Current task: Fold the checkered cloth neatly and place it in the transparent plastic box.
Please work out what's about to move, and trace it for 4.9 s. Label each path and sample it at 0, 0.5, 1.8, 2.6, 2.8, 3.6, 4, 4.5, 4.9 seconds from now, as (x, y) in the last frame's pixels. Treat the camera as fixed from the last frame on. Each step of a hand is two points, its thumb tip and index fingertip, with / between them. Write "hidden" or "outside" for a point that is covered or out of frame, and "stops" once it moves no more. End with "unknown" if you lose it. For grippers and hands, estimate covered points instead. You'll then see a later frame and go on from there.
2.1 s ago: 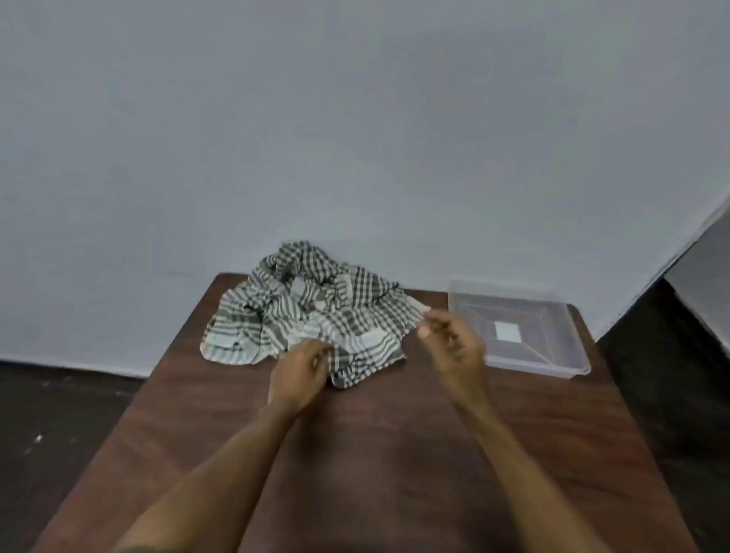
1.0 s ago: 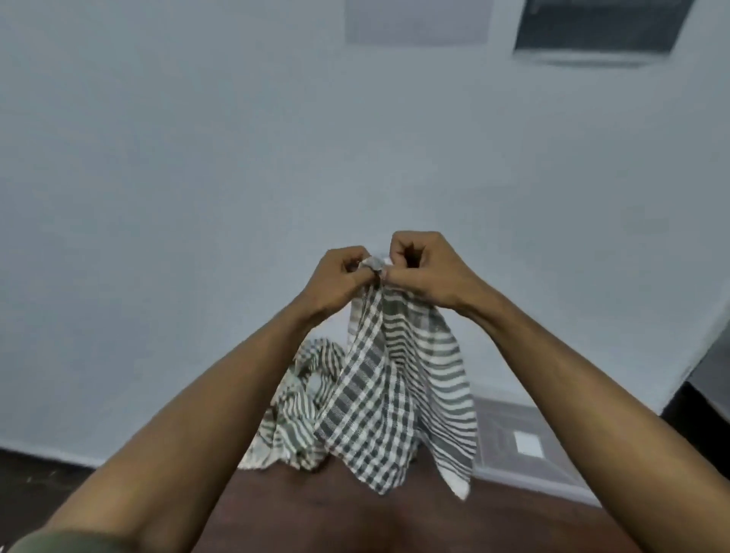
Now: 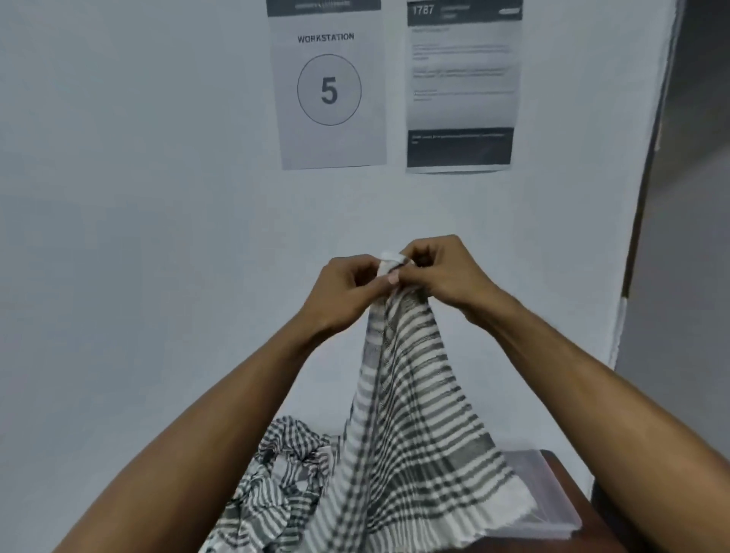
green and white checkered cloth: (405, 428) (415, 397) (414, 501) (341, 390) (325, 402) (376, 372) (372, 388) (366, 403) (367, 403)
left hand: (397, 273)/(396, 279) (334, 242)/(335, 252) (390, 344)/(396, 357) (337, 234)/(345, 242) (327, 244)/(333, 249) (287, 232)/(295, 234) (296, 226)/(301, 230) (292, 234)/(294, 240) (302, 249)/(303, 256)
right hand: (390, 278)/(392, 276) (458, 325)/(458, 331) (396, 343)/(394, 351) (395, 346)/(400, 341) (384, 338)/(390, 334) (415, 223)/(411, 233) (423, 224)/(421, 233) (418, 229)/(416, 240) (405, 238)/(404, 250)

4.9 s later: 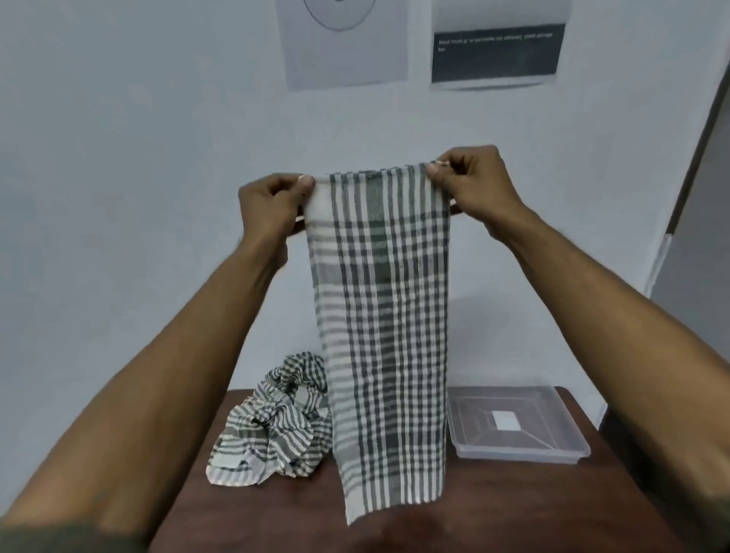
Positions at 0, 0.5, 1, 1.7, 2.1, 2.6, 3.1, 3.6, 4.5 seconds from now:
green and white checkered cloth: (384, 342) (378, 303) (390, 552) outside outside outside outside outside outside
left hand: (312, 178)/(313, 186) (262, 250)/(273, 263) outside outside outside outside outside outside outside
right hand: (429, 164)/(427, 179) (453, 206)/(461, 230) outside outside outside outside outside outside outside

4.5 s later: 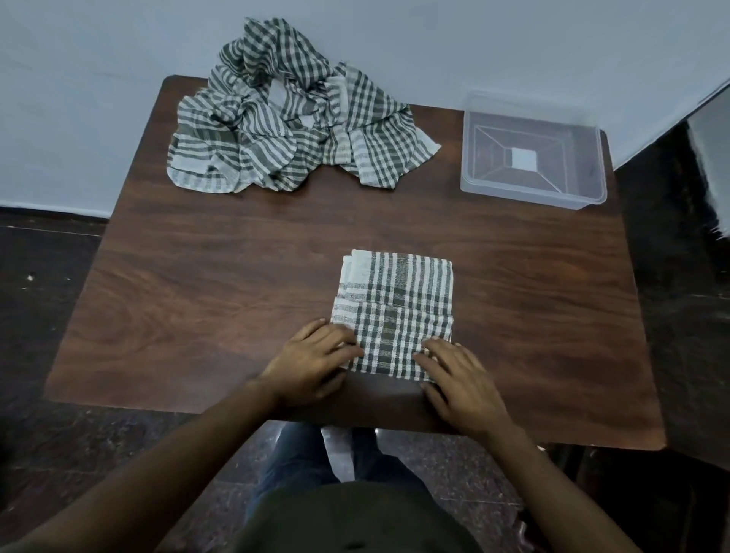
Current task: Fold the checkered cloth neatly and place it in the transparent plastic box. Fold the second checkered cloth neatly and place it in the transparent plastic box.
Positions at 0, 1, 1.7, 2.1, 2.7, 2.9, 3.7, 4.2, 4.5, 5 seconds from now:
green and white checkered cloth: (395, 315) (404, 312) (425, 292) (460, 234) (495, 147) (493, 149) (501, 149) stops
green and white checkered cloth: (374, 128) (374, 128) (374, 128) (374, 128) (374, 128) (374, 128) (377, 130) outside (397, 38) (435, 100)
left hand: (342, 372)/(358, 351) (359, 306)/(342, 293) (402, 266)/(411, 240) (416, 168)/(416, 157) (463, 171)/(466, 164) (464, 170)/(465, 165) (367, 182)/(364, 178) outside outside outside
right hand: (425, 385)/(418, 359) (389, 362)/(393, 322) (426, 285)/(418, 251) (463, 221)/(458, 207) (496, 136)/(491, 129) (490, 137)/(487, 132) (383, 182)/(378, 175) outside outside outside

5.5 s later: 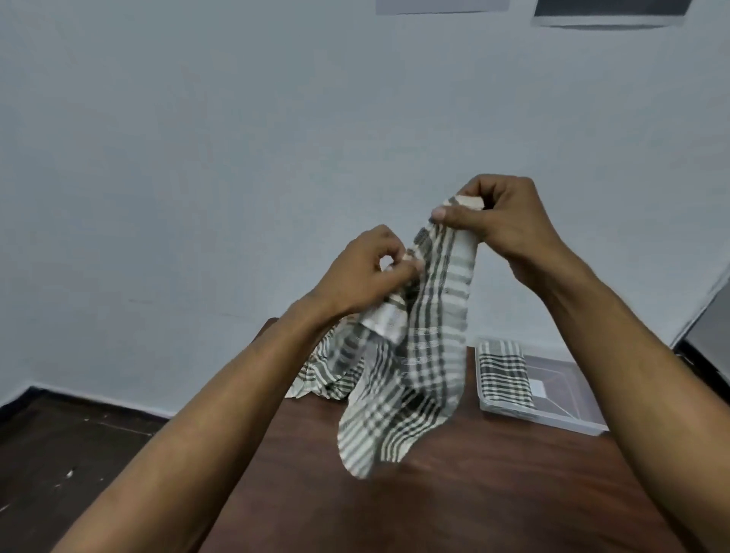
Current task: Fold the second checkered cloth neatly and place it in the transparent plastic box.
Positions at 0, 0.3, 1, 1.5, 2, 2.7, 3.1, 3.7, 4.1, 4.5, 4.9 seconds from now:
green and white checkered cloth: (416, 342) (428, 325) (451, 328) (446, 328) (433, 320) (435, 423) (433, 425) (430, 425) (424, 414) (417, 380) (431, 321)
left hand: (421, 262)/(404, 273) (371, 273)/(356, 287) (429, 267)/(409, 276) (331, 217)/(333, 220) (350, 189)/(340, 199) (431, 291)/(437, 289) (429, 296)/(431, 294) (426, 307)/(423, 295) (416, 290)/(425, 284) (382, 256)/(392, 249) (359, 196)/(369, 192)
right hand: (431, 215)/(451, 216) (462, 198)/(475, 203) (509, 172)/(516, 175) (587, 185)/(583, 191) (563, 193)/(579, 211) (441, 292)/(445, 304) (437, 296)/(440, 314) (426, 325)/(416, 305) (449, 315)/(451, 295) (461, 308)/(468, 306) (506, 190)/(504, 193)

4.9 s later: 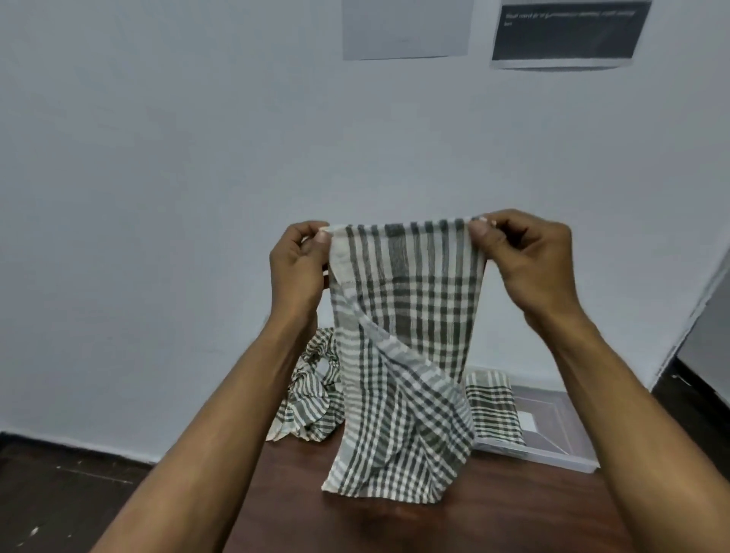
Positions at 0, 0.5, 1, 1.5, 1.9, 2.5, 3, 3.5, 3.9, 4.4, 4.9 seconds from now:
green and white checkered cloth: (401, 359) (417, 346) (415, 360) (413, 345) (406, 326) (433, 328) (418, 344) (433, 262) (406, 517) (411, 537) (410, 537)
left hand: (321, 234)/(330, 230) (329, 209)/(341, 207) (332, 213)/(342, 209) (329, 190)/(334, 187) (337, 173)/(332, 160) (359, 187)/(360, 185) (365, 198)/(368, 195) (363, 177)/(362, 171) outside outside outside
right hand: (463, 227)/(461, 230) (469, 179)/(463, 196) (460, 191)/(464, 211) (498, 162)/(491, 183) (487, 150)/(482, 169) (501, 162)/(501, 185) (478, 179)/(474, 195) (529, 151)/(529, 176) outside outside outside

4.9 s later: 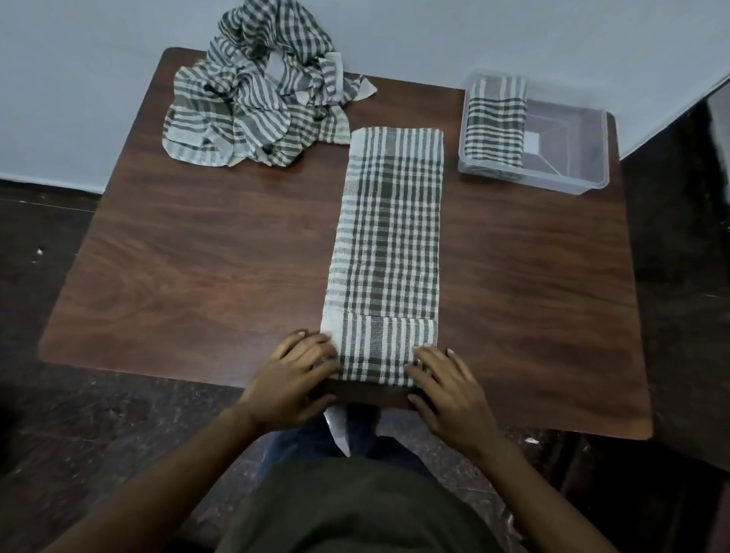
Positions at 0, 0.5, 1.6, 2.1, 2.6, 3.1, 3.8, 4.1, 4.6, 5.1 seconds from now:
green and white checkered cloth: (388, 253) (393, 272) (396, 280) (399, 270) (401, 269) (404, 303) (412, 296) (410, 299) (427, 278) (531, 107)
left hand: (334, 393)/(337, 367) (343, 318)/(348, 316) (334, 347)/(339, 351) (350, 281)/(345, 256) (344, 334)/(357, 312) (362, 269)/(364, 261) (383, 254)/(378, 243) (391, 266)/(393, 244) (412, 233)/(416, 216) (462, 151)/(455, 156)
right hand: (415, 390)/(410, 369) (431, 334)/(431, 342) (426, 364)/(419, 363) (440, 289)/(446, 274) (423, 342)/(415, 318) (444, 276)/(443, 292) (457, 291)/(464, 273) (424, 287)/(437, 256) (421, 264)/(417, 254) (539, 87)/(533, 79)

